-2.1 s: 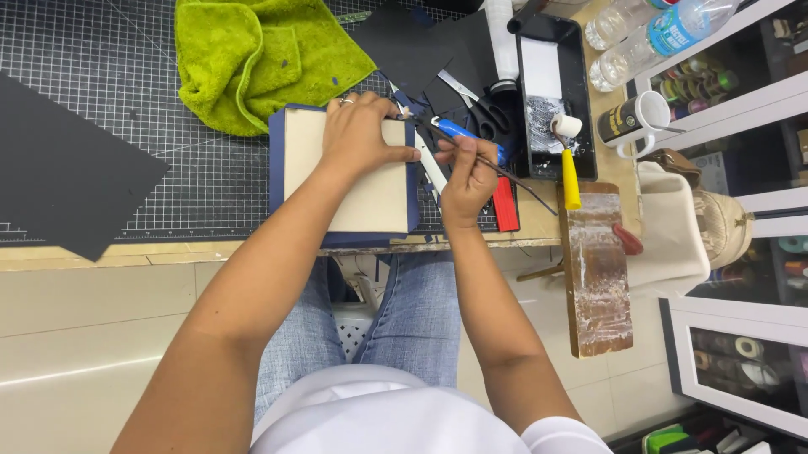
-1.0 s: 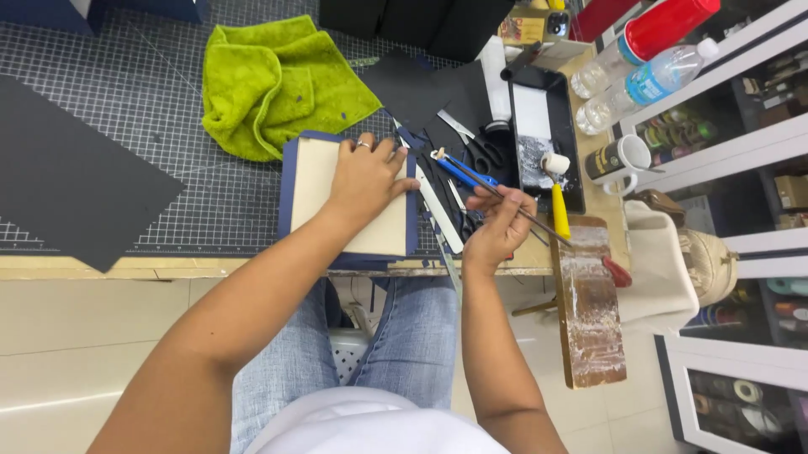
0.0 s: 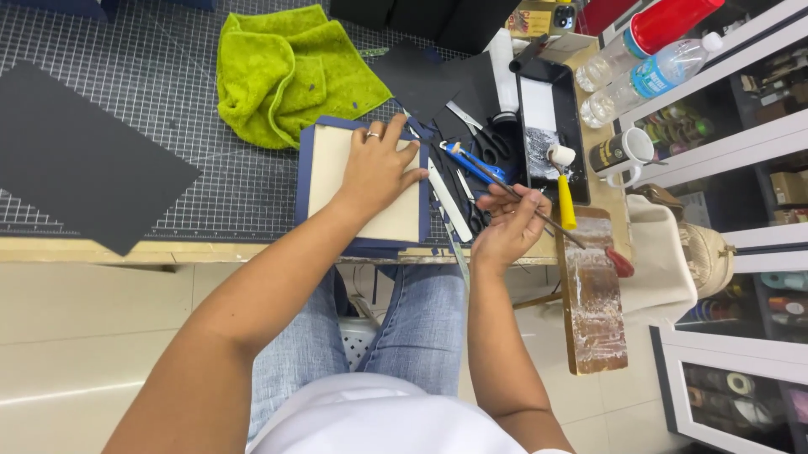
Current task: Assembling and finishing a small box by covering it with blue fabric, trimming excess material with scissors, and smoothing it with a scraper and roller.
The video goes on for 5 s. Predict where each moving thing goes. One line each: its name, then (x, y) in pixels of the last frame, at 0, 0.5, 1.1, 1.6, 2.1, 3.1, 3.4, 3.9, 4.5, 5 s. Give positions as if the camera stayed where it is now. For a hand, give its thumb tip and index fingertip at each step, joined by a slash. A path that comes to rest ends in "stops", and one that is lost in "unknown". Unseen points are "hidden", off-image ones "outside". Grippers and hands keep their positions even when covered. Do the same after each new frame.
thin glue brush: (513, 194) (431, 175) (386, 150) (379, 154) (458, 164) (604, 200) (599, 182) stops
left hand: (425, 174)/(413, 147) (326, 161)/(318, 123) (329, 161)/(319, 126) (327, 160)/(317, 127) (328, 156)/(321, 127) (323, 156)/(315, 109) (318, 138)/(306, 126) (255, 107)/(252, 112) (347, 172)/(324, 115) (344, 177)/(321, 123)
right hand: (538, 197)/(520, 191) (433, 169)/(422, 169) (372, 139)/(361, 144) (362, 142)/(355, 144) (474, 165)/(461, 160) (583, 189)/(589, 195) (617, 203)/(631, 217) (525, 174)/(533, 169) (392, 174)/(411, 141) (389, 174)/(404, 145)

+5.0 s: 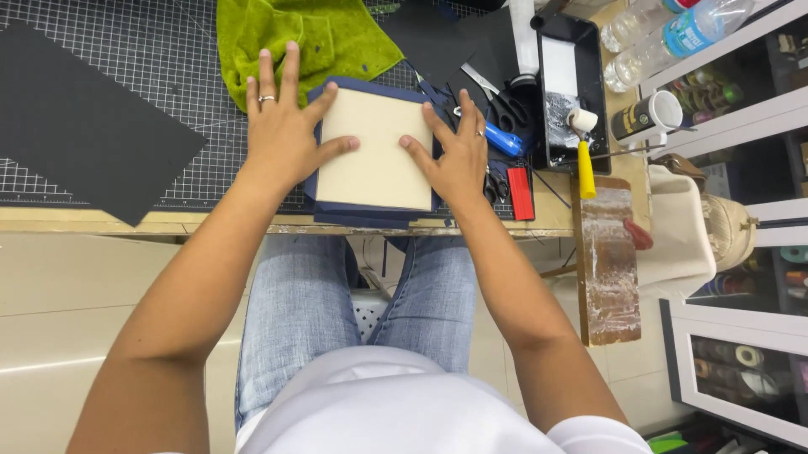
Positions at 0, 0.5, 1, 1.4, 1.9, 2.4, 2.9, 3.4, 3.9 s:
blue fabric-covered box with beige panel: (375, 151) (370, 143) (370, 146) (362, 145) (356, 149) (356, 151) (352, 146) stops
red plastic scraper: (520, 194) (520, 194) (522, 184) (532, 186) (417, 126) (424, 170) (457, 188) stops
yellow-handled glue roller: (585, 154) (585, 154) (585, 154) (585, 154) (585, 154) (585, 154) (585, 154) (585, 136) (576, 116)
left hand: (358, 141)/(332, 82) (315, 123)/(296, 39) (360, 82)/(397, 47) (393, 133)/(394, 121) (390, 136)/(392, 126) (393, 133)/(393, 124) (439, 156)/(425, 102) (439, 154)/(429, 113) (434, 153)/(432, 111)
right hand: (405, 138)/(420, 106) (397, 165)/(450, 123) (519, 187)/(537, 180) (529, 194)/(537, 191) (427, 143)/(426, 122) (444, 175)/(428, 158) (482, 177)/(494, 156) (580, 144)/(588, 134) (575, 126)/(577, 113)

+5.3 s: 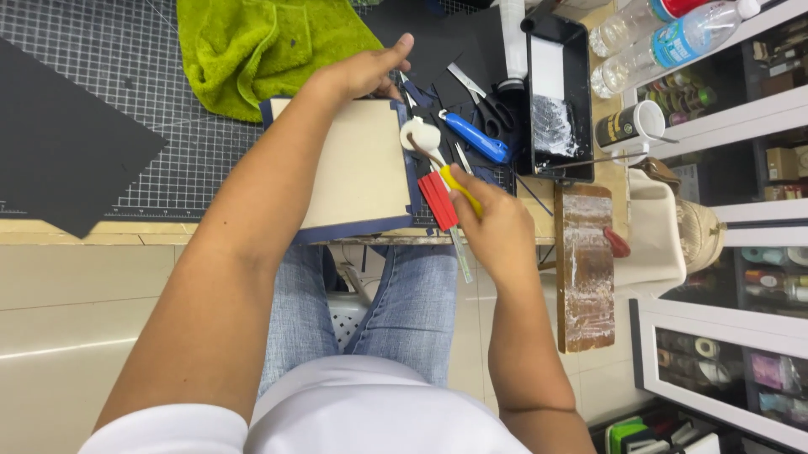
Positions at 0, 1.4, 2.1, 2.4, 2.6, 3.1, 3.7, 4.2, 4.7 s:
yellow-handled glue roller: (447, 172) (452, 235) (464, 240) (462, 241) (469, 232) (467, 222) (561, 168) (569, 167) (569, 167)
green towel: (268, 50) (268, 50) (268, 50) (268, 50) (268, 50) (268, 50) (268, 50) (297, 65) (326, 135)
left hand: (409, 36)/(411, 71) (420, 53)/(418, 61) (418, 53)/(423, 66) (415, 56)/(421, 66) (415, 57)/(421, 68) (416, 56)/(418, 71) (411, 50)/(418, 81) (258, 60)/(214, 9) (349, 85)/(343, 60)
right hand: (453, 192)/(453, 165) (463, 262)/(461, 232) (472, 270)/(474, 239) (474, 272)/(476, 240) (473, 260)/(477, 229) (467, 251)/(472, 220) (550, 191)/(566, 171) (471, 192)/(477, 189) (434, 207)/(451, 192)

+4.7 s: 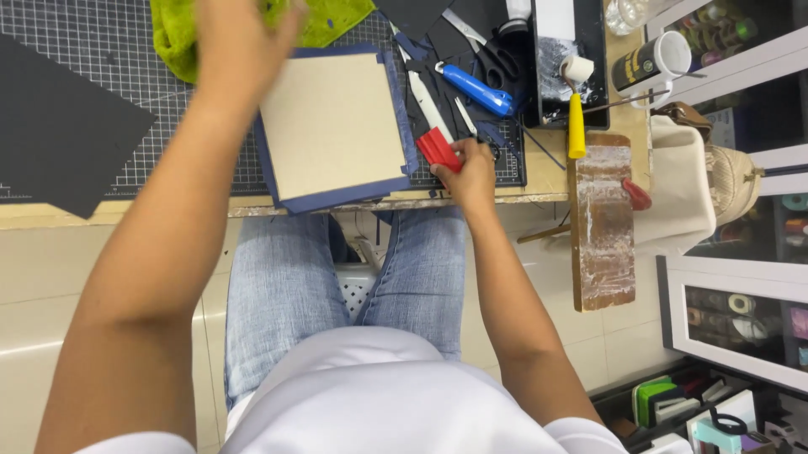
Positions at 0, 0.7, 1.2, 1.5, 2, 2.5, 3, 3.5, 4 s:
red plastic scraper: (439, 151) (377, 57) (403, 166) (460, 162) (390, 149) (382, 197) (398, 165) (411, 153) (401, 174)
left hand: (328, 37)/(317, 9) (369, 133)/(367, 94) (368, 122)/(363, 87) (375, 134)/(414, 72) (365, 116)/(390, 100) (352, 109)/(389, 99) stops
right hand: (435, 168)/(452, 152) (406, 79)/(387, 57) (429, 174)/(413, 157) (459, 168)/(456, 147) (424, 152)/(400, 135) (428, 187)/(396, 174) (443, 171)/(409, 155) (409, 148)/(411, 113) (405, 166)/(399, 140)

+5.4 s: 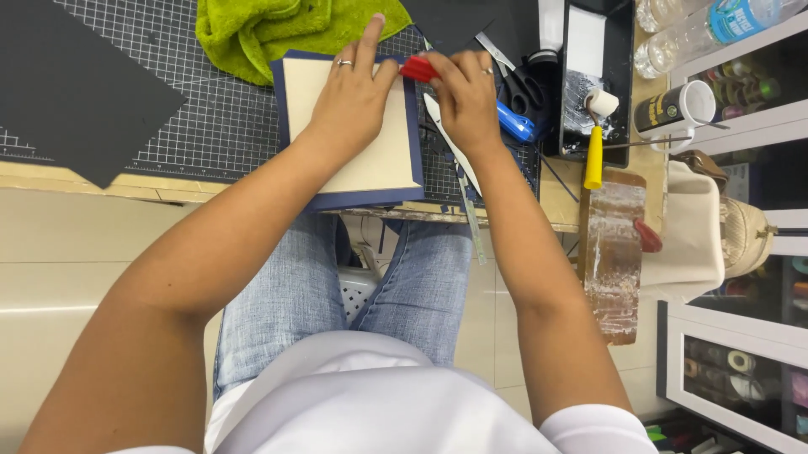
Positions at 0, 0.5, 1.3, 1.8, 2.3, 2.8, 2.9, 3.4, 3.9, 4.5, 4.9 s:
red plastic scraper: (419, 68) (413, 57) (422, 56) (415, 54) (421, 124) (427, 167) (423, 114) (421, 162) (423, 167) (426, 64) (440, 183)
right hand: (436, 76)/(423, 57) (431, 64)/(420, 50) (433, 63)/(424, 46) (431, 61)/(421, 44) (437, 128)/(427, 110) (443, 161)/(431, 148) (439, 120)/(430, 106) (439, 160)/(432, 149) (441, 169)/(432, 159) (432, 74)/(432, 59) (453, 183)/(444, 172)

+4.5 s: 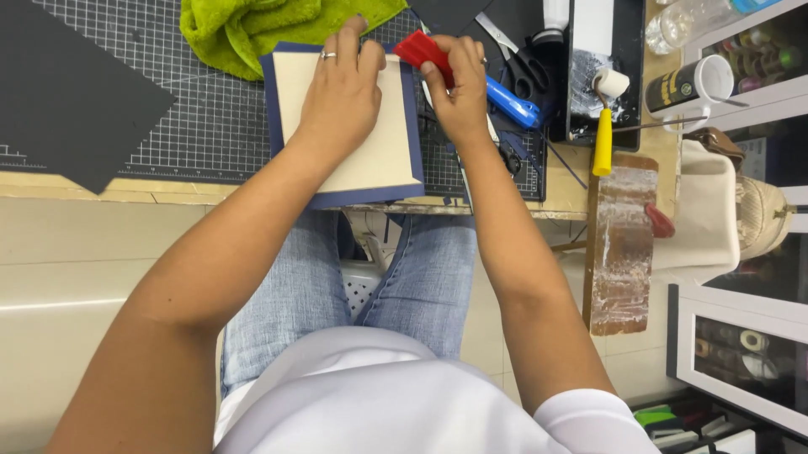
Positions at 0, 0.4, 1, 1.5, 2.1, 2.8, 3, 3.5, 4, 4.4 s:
blue fabric-covered box with beige panel: (343, 125) (343, 121) (343, 124) (342, 123) (343, 123) (345, 123) (346, 127) (358, 142) (350, 126) (350, 127)
red plastic scraper: (422, 54) (440, 180) (454, 141) (449, 125) (429, 26) (442, 65) (434, 172) (504, 168) (428, 179) (417, 72)
left hand: (364, 83)/(374, 64) (365, 82)/(374, 65) (361, 81)/(372, 67) (363, 81)/(372, 67) (361, 85)/(373, 62) (279, 87)/outside (349, 40)/outside (403, 133)/(415, 86) (375, 122)/(376, 91) (387, 119)/(378, 101)
right hand: (428, 64)/(428, 48) (453, 180)/(443, 168) (444, 140)/(457, 133) (438, 122)/(451, 115) (434, 0)/outside (431, 71)/(428, 58) (429, 172)/(425, 160) (485, 174)/(490, 153) (437, 190)/(434, 172) (434, 97)/(431, 71)

